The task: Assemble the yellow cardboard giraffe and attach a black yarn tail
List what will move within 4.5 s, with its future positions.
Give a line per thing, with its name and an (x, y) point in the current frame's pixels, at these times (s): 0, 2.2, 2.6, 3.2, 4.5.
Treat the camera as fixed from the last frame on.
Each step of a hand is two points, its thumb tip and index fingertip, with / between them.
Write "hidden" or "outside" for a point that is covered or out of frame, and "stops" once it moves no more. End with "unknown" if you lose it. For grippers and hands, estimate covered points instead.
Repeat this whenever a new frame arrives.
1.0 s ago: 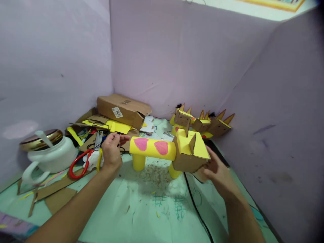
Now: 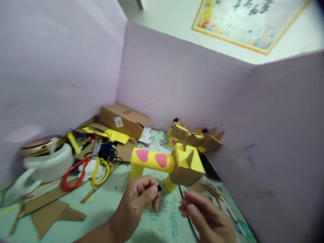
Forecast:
black yarn tail: (159, 188) hidden (165, 201) hidden (159, 206)

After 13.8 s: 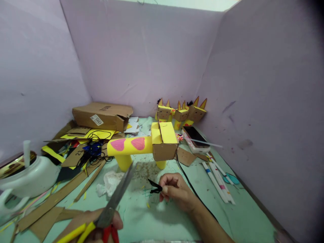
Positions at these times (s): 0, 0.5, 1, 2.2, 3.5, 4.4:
black yarn tail: (155, 187) (150, 187) (148, 188) hidden (152, 182) (151, 183)
red and yellow handled scissors: hidden (73, 177) (76, 167) stops
right hand: (161, 189)/(161, 191) (154, 189)/(159, 193) (152, 192)/(158, 195) (153, 190)/(155, 193) (152, 186)/(150, 180) (154, 185)/(153, 189)

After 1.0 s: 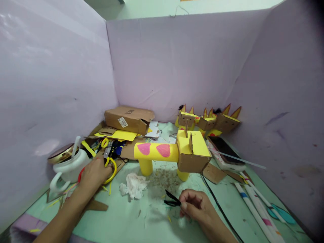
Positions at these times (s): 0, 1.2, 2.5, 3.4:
black yarn tail: (173, 200) hidden (177, 193) (175, 194)
left hand: (112, 164)/(109, 159) (170, 202)/(185, 199) (173, 190)/(177, 197) (173, 191)/(175, 199)
right hand: (178, 205)/(184, 210) (177, 202)/(179, 206) (177, 198)/(174, 191) (179, 198)/(177, 202)

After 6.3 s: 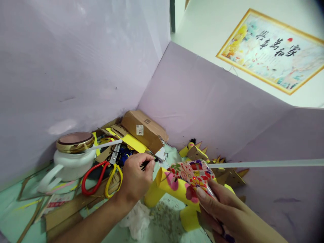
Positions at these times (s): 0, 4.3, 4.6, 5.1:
black yarn tail: (151, 161) (171, 167) (179, 174) hidden
colorful patterned hot glue gun: (195, 175) outside stops
left hand: (152, 160)/(154, 164) (176, 164)/(174, 173) (180, 171)/(179, 183) (181, 176)/(184, 189)
right hand: (192, 185)/(194, 198) (226, 225)/(229, 219) (187, 166)/(175, 189) (189, 175)/(191, 195)

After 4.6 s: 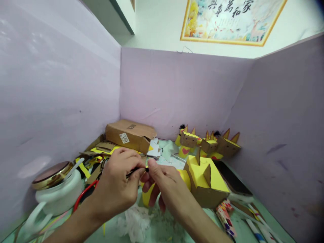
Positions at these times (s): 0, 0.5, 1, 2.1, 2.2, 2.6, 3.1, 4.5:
black yarn tail: (142, 170) hidden hidden (139, 164) (138, 165) (141, 166) (141, 168) (144, 170)
left hand: (141, 167)/(143, 178) (144, 171)/(149, 183) (143, 175)/(138, 182) (139, 165)/(141, 170) (139, 165)/(140, 171) (141, 166)/(141, 173) (140, 168)/(142, 174) (144, 164)/(146, 155)
right hand: (147, 159)/(143, 185) (146, 168)/(152, 185) (149, 177)/(141, 179) (151, 175)/(149, 161) (150, 183)/(148, 162) (152, 187)/(144, 164) (152, 186)/(144, 169) (153, 187)/(145, 172)

